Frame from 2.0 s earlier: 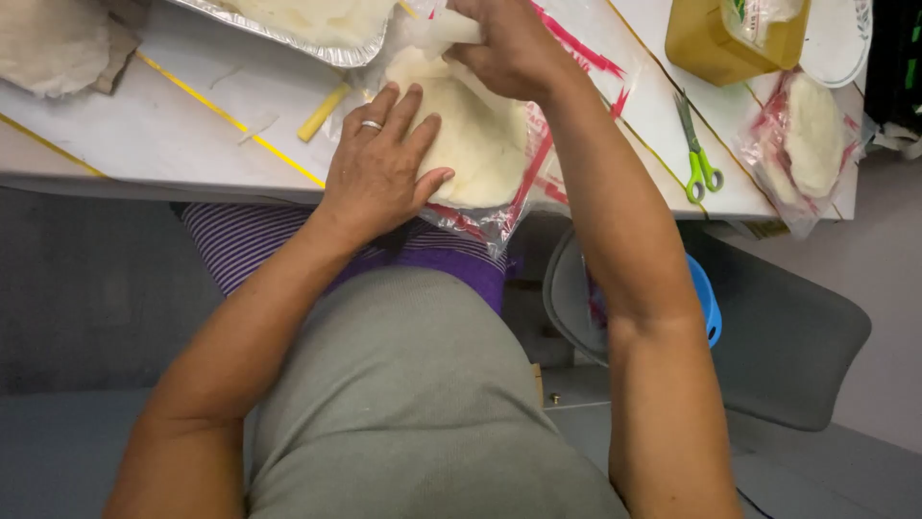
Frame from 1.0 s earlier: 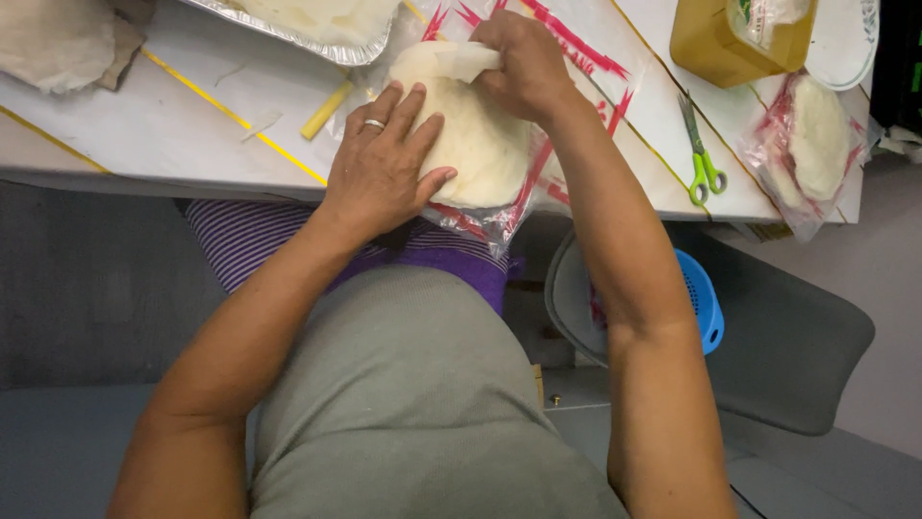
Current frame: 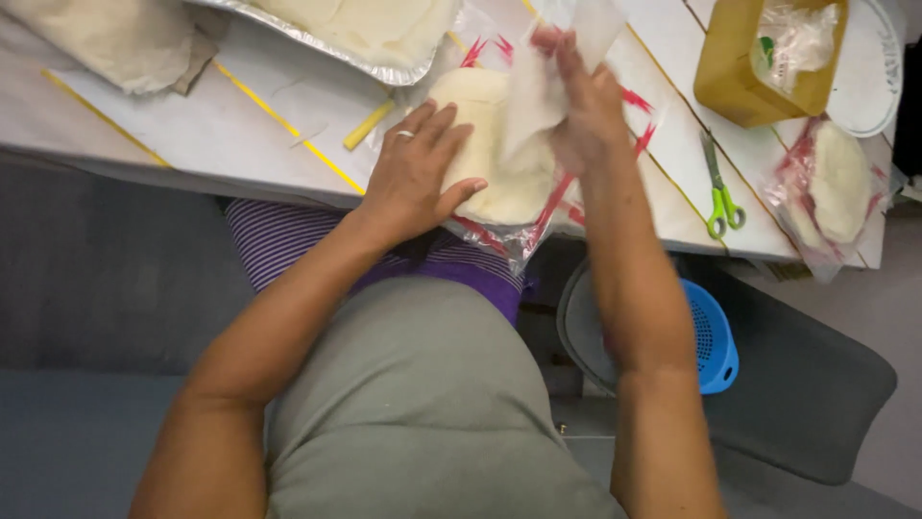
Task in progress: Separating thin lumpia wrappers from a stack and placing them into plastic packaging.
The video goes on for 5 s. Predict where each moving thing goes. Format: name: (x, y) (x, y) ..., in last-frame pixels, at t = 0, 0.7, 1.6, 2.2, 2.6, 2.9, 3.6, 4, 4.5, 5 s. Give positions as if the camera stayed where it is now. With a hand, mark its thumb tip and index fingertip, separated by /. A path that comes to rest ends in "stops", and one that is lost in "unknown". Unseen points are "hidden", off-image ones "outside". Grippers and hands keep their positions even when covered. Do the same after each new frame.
thin translucent lumpia wrapper: (545, 87) (525, 148) (517, 153) (573, 130) (743, 152) (761, 153) (694, 146) (702, 158) stops
left hand: (482, 183)/(467, 129) (493, 136)/(491, 124) (488, 128)/(487, 103) (558, 139)/(562, 107) (479, 194)/(484, 164) (473, 212)/(475, 191) (458, 210)/(461, 188) (450, 204)/(448, 179) (451, 183)/(446, 163) (441, 210)/(443, 175)
right hand: (568, 35)/(537, 40) (563, 114)/(525, 104) (574, 138)/(554, 121) (575, 135)/(544, 137) (724, 154)/(711, 161) (747, 156)/(769, 160) (695, 165)/(724, 140) (712, 152)/(767, 128) (481, 220)/(502, 184) (491, 214)/(508, 194)

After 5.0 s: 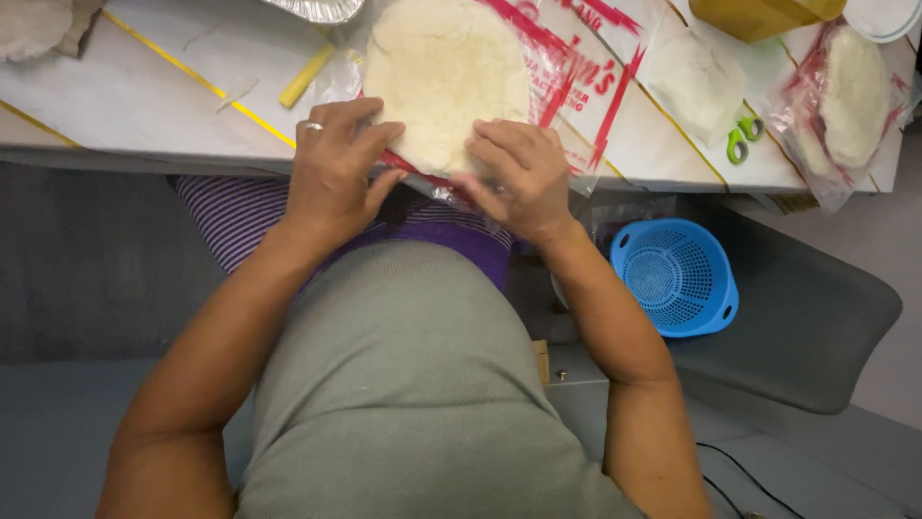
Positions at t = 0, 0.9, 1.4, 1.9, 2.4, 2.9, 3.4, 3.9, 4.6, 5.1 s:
left hand: (399, 171)/(394, 130) (403, 160)/(390, 115) (402, 156)/(373, 100) (404, 148)/(377, 97) (403, 156)/(373, 100) (393, 154)/(359, 98) (388, 157)/(360, 106) (401, 164)/(402, 141) (409, 135)/(403, 88) (391, 109)/(381, 125)
right hand: (453, 171)/(470, 146) (449, 166)/(457, 152) (444, 166)/(456, 146) (426, 160)/(444, 135) (431, 143)/(438, 132) (414, 152)/(426, 135) (421, 138)/(424, 136) (420, 132)/(426, 134) (430, 122)/(432, 128) (490, 109)/(482, 93)

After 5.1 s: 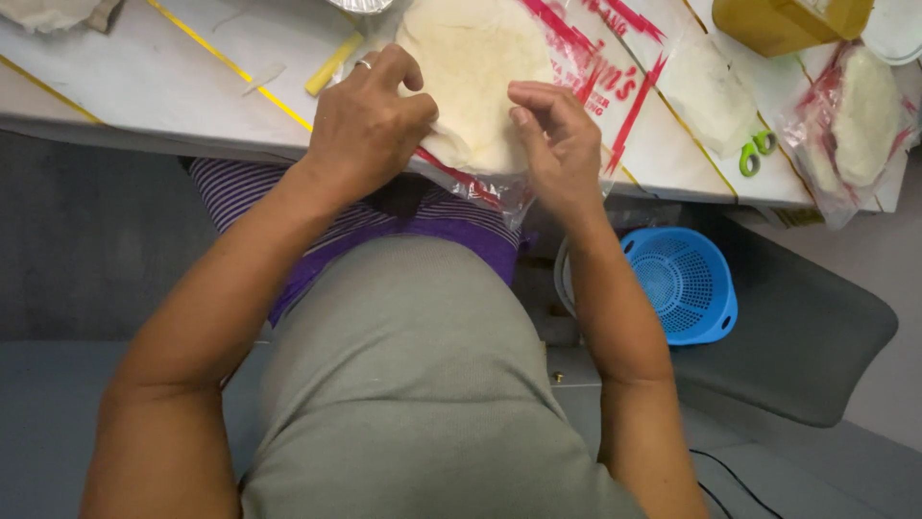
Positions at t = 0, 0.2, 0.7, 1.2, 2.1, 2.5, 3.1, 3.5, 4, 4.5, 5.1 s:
yellow-handled knife: (354, 43) (354, 43) (354, 43) (354, 43) (363, 54) (333, 57) (338, 63) (325, 72) (444, 156) (459, 162) (468, 164)
left hand: (417, 103)/(407, 120) (415, 100)/(410, 116) (453, 106)/(439, 130) (480, 130)/(461, 153) (372, 79)/(351, 61) (314, 74)/(314, 66) (288, 89)/(308, 82) (301, 76)/(293, 80) (401, 170)/(415, 173) (424, 174)/(433, 175) (449, 176)/(446, 172)
right hand: (519, 110)/(511, 93) (502, 135)/(498, 115) (514, 163)/(524, 149) (507, 180)/(529, 169) (475, 139)/(488, 142) (480, 133)/(485, 136) stops

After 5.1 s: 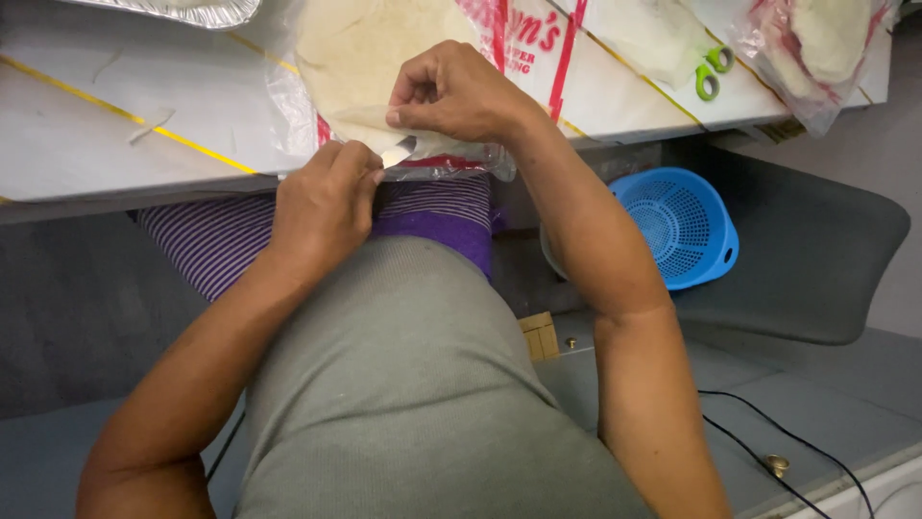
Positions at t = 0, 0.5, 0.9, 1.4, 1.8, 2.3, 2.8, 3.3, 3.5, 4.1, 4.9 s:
round stack of lumpia wrappers: (388, 65) (388, 65) (388, 65) (388, 65) (388, 65) (404, 69) (407, 68) (411, 67) stops
yellow-handled knife: (383, 160) (390, 158) (395, 155) (399, 154) (398, 155) (406, 161) (410, 161) (413, 157) (420, 158) (413, 164) (421, 156)
left hand: (372, 175)/(367, 172) (384, 170)/(370, 173) (388, 167)/(377, 170) (394, 165)/(385, 168) (379, 164)/(384, 173) (397, 172)/(389, 186) (411, 172)/(403, 175) (401, 173)/(401, 180) (411, 171)/(405, 177) (419, 173)/(406, 168) (421, 160)/(409, 162)
right hand: (386, 121)/(397, 123) (458, 126)/(450, 104) (447, 154)/(448, 117) (437, 155)/(448, 118) (434, 158)/(463, 129) (436, 156)/(448, 157) (443, 151)/(448, 157) (451, 154)/(465, 150) (445, 166)/(479, 140) (457, 162)/(486, 131) (433, 171)/(439, 168)

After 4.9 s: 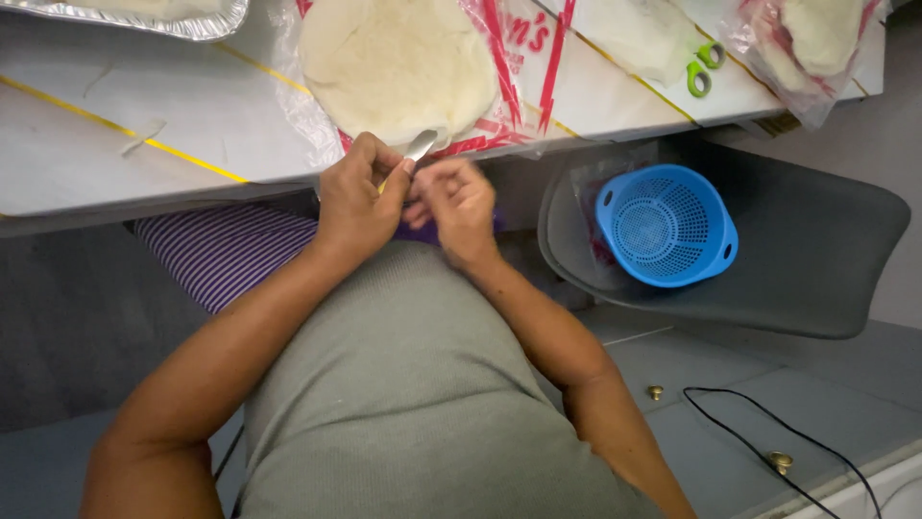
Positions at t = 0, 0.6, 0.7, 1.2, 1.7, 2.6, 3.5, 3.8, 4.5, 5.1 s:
yellow-handled knife: (408, 159) (415, 165) (418, 167) (454, 167) (461, 161) (471, 153) (479, 159) (477, 160) (474, 139) (473, 138)
left hand: (409, 162)/(397, 165) (399, 173)/(401, 167) (401, 178)/(396, 175) (433, 134)/(405, 143) (433, 121)/(415, 142) (427, 112)/(425, 135) (420, 100)/(426, 124) (459, 89)/(429, 120) (447, 106)/(420, 127) (422, 94)/(413, 113)
right hand: (423, 173)/(428, 170) (406, 164)/(393, 186) (413, 167)/(400, 183) (450, 174)/(431, 178) (455, 172)/(435, 174) (466, 158)/(446, 162) (469, 168)/(450, 184) (468, 169)/(451, 181) (463, 141)/(443, 157) (465, 140)/(447, 160)

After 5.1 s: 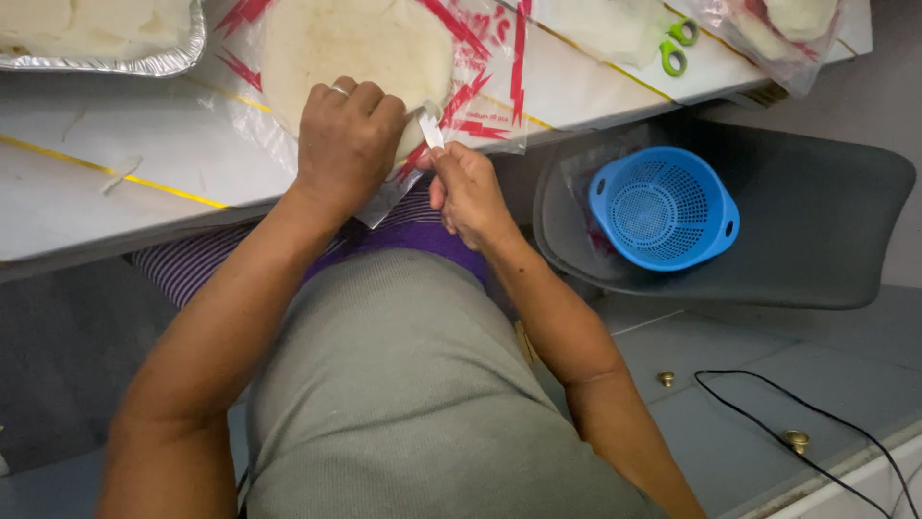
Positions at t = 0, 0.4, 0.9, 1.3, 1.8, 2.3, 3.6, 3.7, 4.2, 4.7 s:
yellow-handled knife: (436, 146) (444, 158) (461, 164) (470, 71) (421, 66) stops
left hand: (388, 107)/(380, 127) (401, 128)/(381, 136) (357, 122)/(365, 137) (373, 132)/(371, 136) (373, 135)/(365, 140) (347, 187)/(354, 190) (353, 187)/(340, 172) (348, 177)/(330, 153) (339, 174)/(317, 158) (352, 172)/(312, 132)
right hand: (436, 148)/(421, 168) (445, 162)/(428, 178) (466, 176)/(450, 185) (487, 85)/(477, 69) (440, 109)/(406, 54) (371, 121)/(380, 121) (346, 98)/(359, 106) (338, 117)/(341, 98) (333, 102)/(343, 103) (311, 109)/(323, 106)

